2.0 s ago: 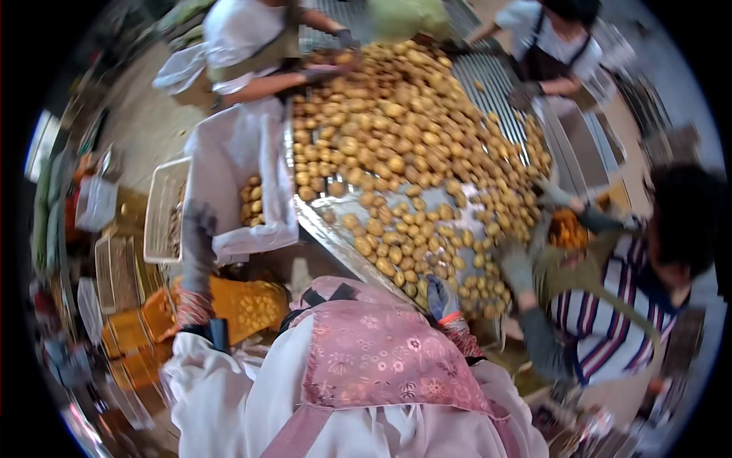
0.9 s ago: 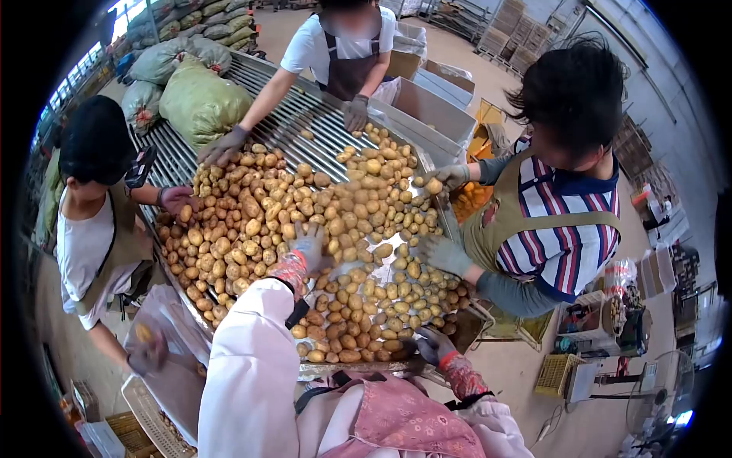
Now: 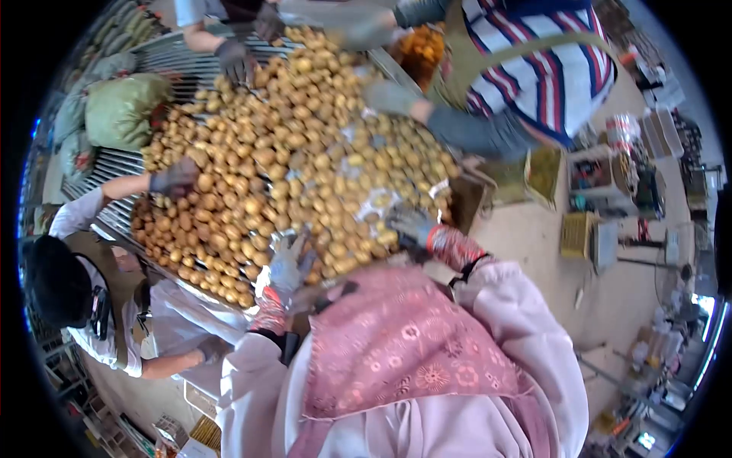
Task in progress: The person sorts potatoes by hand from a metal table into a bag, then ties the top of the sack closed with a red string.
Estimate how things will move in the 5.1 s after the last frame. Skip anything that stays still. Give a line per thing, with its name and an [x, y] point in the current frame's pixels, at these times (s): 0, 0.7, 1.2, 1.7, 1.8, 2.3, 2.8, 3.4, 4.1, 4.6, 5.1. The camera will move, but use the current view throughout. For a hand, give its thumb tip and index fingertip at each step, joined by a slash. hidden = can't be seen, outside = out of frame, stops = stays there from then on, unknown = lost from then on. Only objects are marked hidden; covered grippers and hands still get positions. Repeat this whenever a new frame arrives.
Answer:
small yellow potato: hidden hidden hidden [332, 331] [334, 352] hidden hidden hidden hidden hidden hidden
left hand: [318, 259]/[310, 232] [330, 265]/[319, 245] [335, 304]/[322, 293] [321, 324]/[317, 308] [323, 345]/[318, 331] [256, 397]/[253, 381] [341, 261]/[322, 243] [340, 249]/[332, 234] [360, 215]/[361, 197] [318, 260]/[315, 244] [362, 226]/[339, 201]
right hand: [400, 239]/[388, 220] [402, 182]/[402, 182] [348, 182]/[336, 171] [332, 313]/[302, 297] [340, 289]/[319, 265] [363, 265]/[355, 246] [412, 230]/[405, 216] [373, 191]/[372, 180] [366, 229]/[352, 216] [407, 209]/[402, 204] [428, 210]/[422, 208]

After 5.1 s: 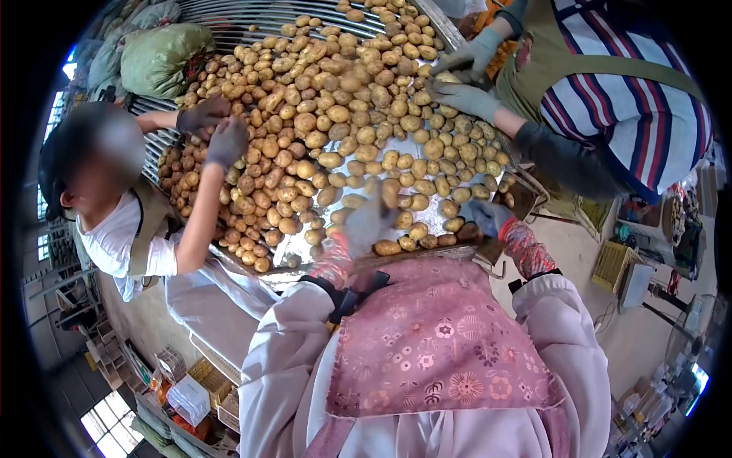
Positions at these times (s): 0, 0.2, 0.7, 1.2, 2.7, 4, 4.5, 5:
pair of oblong yellow potatoes: hidden hidden hidden hidden hidden [362, 244] [239, 317] hidden
left hand: [395, 214]/[375, 181] [413, 230]/[415, 202] [332, 145]/[328, 114] [311, 208]/[328, 202] [218, 299]/[199, 310] [346, 213]/[371, 200] [223, 317]/[219, 300] [256, 278]/[226, 278]
right hand: [471, 210]/[465, 206] [443, 198]/[436, 178] [432, 216]/[411, 199] [465, 215]/[452, 207] [383, 229]/[378, 201] [370, 226]/[356, 215] [469, 220]/[464, 209] [442, 212]/[435, 200]

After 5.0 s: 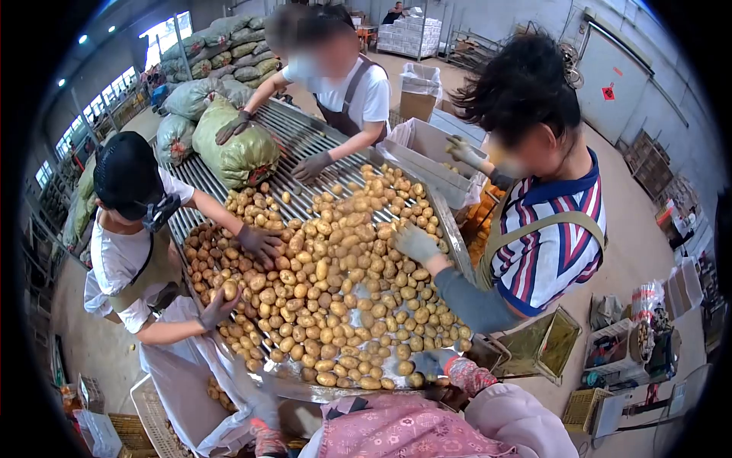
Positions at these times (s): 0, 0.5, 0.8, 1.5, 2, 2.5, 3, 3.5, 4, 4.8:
oval yellow potato: hidden hidden hidden hidden hidden [416, 335] [341, 365] [266, 386] [205, 396] hidden
left hand: [260, 366]/[237, 354] [354, 357]/[344, 325] [346, 345]/[339, 320] [386, 370]/[388, 348] [360, 362]/[364, 352] [362, 357]/[364, 354] [352, 366]/[354, 363] [359, 349]/[360, 333] [207, 387]/[200, 390] [305, 298]/[288, 287]
right hand: [420, 361]/[415, 353] [423, 374]/[416, 358] [422, 355]/[418, 346] [424, 370]/[422, 361] [407, 317]/[411, 299] [403, 339]/[413, 322] [389, 299]/[392, 278] [354, 356]/[350, 335] [417, 354]/[416, 342] [442, 367]/[438, 359]

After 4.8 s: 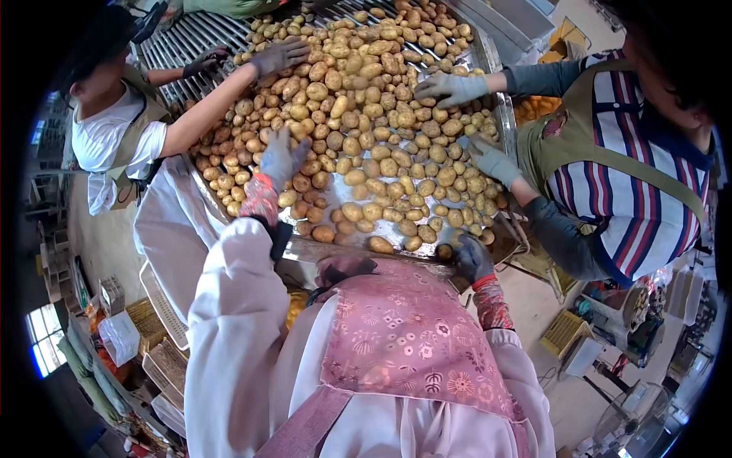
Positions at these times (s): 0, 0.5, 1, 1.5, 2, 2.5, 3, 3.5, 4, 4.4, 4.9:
left hand: [306, 138]/[287, 126] [358, 230]/[362, 220] [337, 149]/[339, 128] [348, 134]/[339, 127] [328, 233]/[332, 212] [391, 241]/[397, 207] [370, 187]/[366, 152] [349, 226]/[353, 206] [308, 190]/[300, 172] [352, 232]/[354, 210] [325, 223]/[316, 198]
right hand: [459, 246]/[457, 234] [429, 235]/[424, 219] [436, 253]/[435, 236] [458, 251]/[454, 239] [426, 241]/[423, 226] [444, 241]/[436, 229] [404, 218]/[406, 190] [440, 238]/[440, 224] [446, 238]/[445, 225] [423, 240]/[415, 216] [415, 245]/[404, 226]

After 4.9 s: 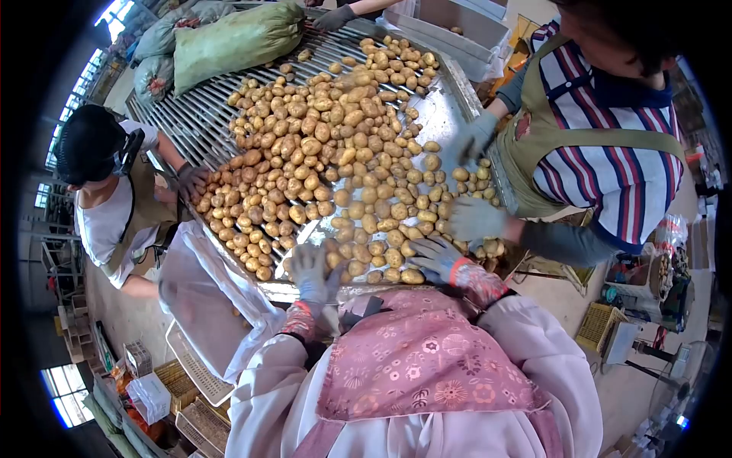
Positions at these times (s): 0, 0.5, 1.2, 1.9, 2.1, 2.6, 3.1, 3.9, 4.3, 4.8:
left hand: [338, 264]/[325, 243] [332, 266]/[317, 243] [331, 264]/[318, 242] [330, 264]/[316, 242] [329, 263]/[317, 242] [412, 266]/[423, 245] [395, 273]/[398, 235] [381, 268]/[379, 223] [431, 270]/[440, 247] [374, 253]/[374, 231]
right hand: [424, 269]/[410, 254] [330, 207]/[322, 194] [431, 265]/[426, 252] [402, 272]/[390, 255] [432, 273]/[424, 255] [431, 268]/[426, 250] [433, 273]/[428, 260] [437, 275]/[443, 249] [480, 254]/[489, 236] [426, 260]/[430, 234]

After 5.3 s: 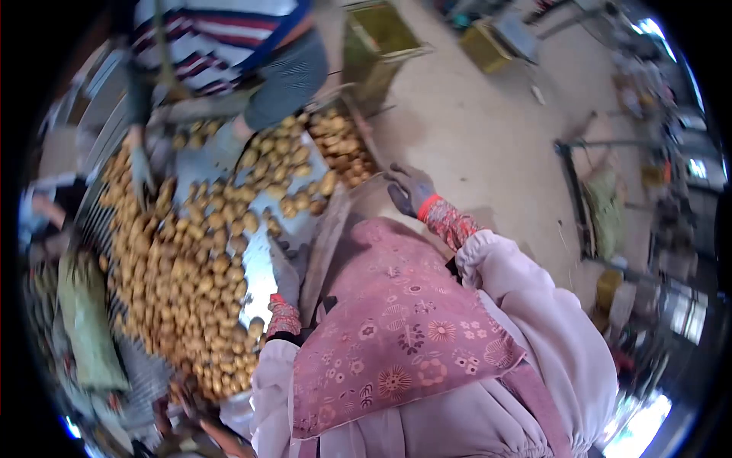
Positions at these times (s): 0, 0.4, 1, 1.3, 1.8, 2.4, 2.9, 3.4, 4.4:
green sack of potatoes on a metal frame: [343, 145] [343, 145] [343, 145] [343, 145] [372, 144] [503, 146] [521, 134] [566, 157] [548, 149]
left hand: [303, 245]/[270, 229] [337, 183]/[323, 166] [372, 203]/[371, 206] [356, 186]/[364, 180] [398, 183]/[409, 179] [509, 178]/[504, 182] [535, 157]/[531, 162] [556, 155]/[555, 161] [523, 135]/[518, 130]
right hand: [389, 186]/[384, 174] [461, 205]/[461, 194] [413, 96]/[402, 90] [333, 102]/[323, 94] [360, 106]/[357, 104] [486, 111]/[488, 114] [488, 99]/[482, 98] [478, 91]/[480, 90] [556, 130]/[554, 133]

